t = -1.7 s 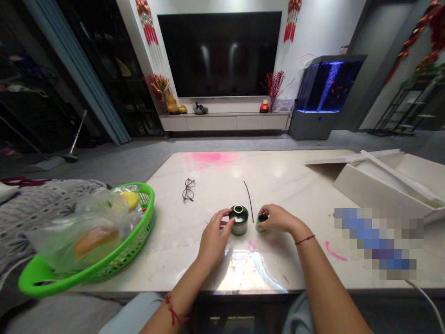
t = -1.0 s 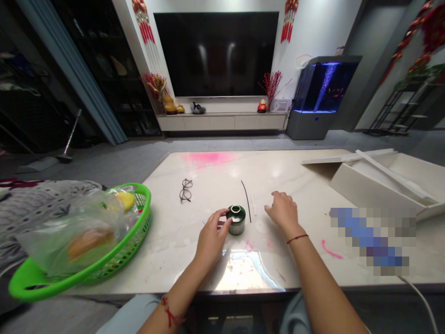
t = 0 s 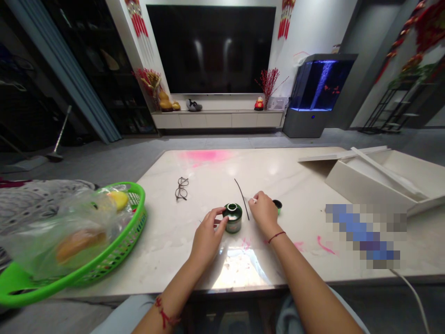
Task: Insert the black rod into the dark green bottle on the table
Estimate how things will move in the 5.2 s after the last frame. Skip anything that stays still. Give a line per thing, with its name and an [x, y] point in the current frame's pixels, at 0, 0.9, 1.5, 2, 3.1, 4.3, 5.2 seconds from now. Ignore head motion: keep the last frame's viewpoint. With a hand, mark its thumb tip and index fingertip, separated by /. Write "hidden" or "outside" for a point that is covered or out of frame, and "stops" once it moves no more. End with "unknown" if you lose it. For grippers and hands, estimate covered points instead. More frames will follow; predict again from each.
short white stick: [252, 201] [256, 193] [249, 193] [241, 195] [234, 200] [231, 207] hidden
right hand: [254, 200]/[255, 200] [254, 193]/[253, 194] [255, 183]/[255, 189] [244, 187]/[244, 191] [234, 201]/[231, 192] [233, 206]/[230, 205] [244, 197]/[241, 199]

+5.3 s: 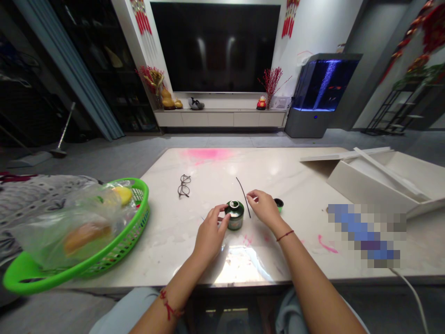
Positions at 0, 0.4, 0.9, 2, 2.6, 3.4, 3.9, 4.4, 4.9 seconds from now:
thin black rod: [245, 196] [245, 196] [232, 202] [236, 187] [260, 178] [274, 181] [266, 181] [251, 186] [244, 186]
right hand: [248, 196]/[246, 198] [251, 210]/[253, 209] [258, 211]/[255, 211] [252, 188]/[254, 187] [283, 173]/[282, 173] [304, 168]/[302, 170] [289, 168]/[286, 168] [261, 175]/[261, 176] [250, 176]/[248, 177]

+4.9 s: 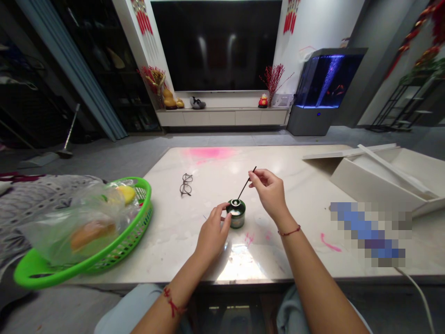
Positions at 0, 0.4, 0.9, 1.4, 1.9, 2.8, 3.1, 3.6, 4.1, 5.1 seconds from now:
dark green bottle: [236, 214] [236, 214] [236, 214] [236, 214] [236, 214] [235, 214] [237, 214] [234, 212] [233, 207] [230, 200]
thin black rod: [245, 185] [244, 184] [238, 181] [238, 181] [238, 181] [239, 181] [242, 182] [243, 181] [244, 179] [242, 175]
left hand: [230, 215]/[230, 205] [230, 215]/[230, 205] [231, 215]/[231, 205] [230, 215]/[231, 205] [231, 215]/[231, 206] [230, 217]/[231, 205] [230, 217]/[231, 203] [233, 216]/[229, 202] [234, 212]/[229, 196] [225, 212]/[227, 202]
right hand: [251, 174]/[249, 176] [246, 177]/[244, 177] [239, 186]/[236, 187] [242, 187]/[238, 187] [248, 212]/[241, 202] [237, 224]/[234, 204] [236, 223]/[236, 204] [233, 222]/[236, 204] [232, 217]/[233, 199] [229, 213]/[229, 196]

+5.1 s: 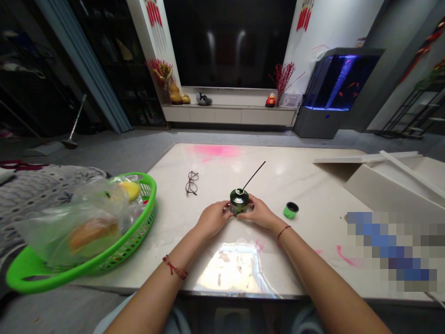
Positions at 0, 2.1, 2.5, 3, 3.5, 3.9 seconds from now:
dark green bottle: [239, 202] hidden [239, 176] stops
thin black rod: [254, 176] hidden [252, 155] [251, 157] stops
left hand: [234, 215]/[235, 204] [233, 223]/[232, 212] stops

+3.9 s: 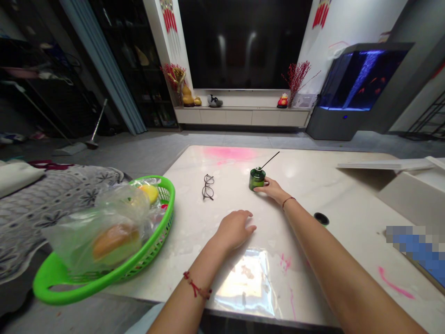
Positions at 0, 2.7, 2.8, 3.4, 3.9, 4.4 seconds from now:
thin black rod: [270, 161] hidden [257, 157] stops
left hand: [254, 227]/[253, 217] [251, 220]/[253, 218] stops

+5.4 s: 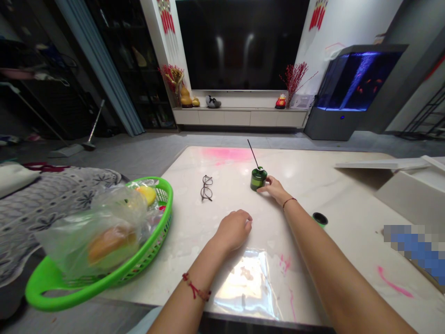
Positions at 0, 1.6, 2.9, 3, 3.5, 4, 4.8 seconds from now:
thin black rod: [254, 155] [256, 154] [265, 153] [265, 153] [266, 154] [266, 154] [262, 153]

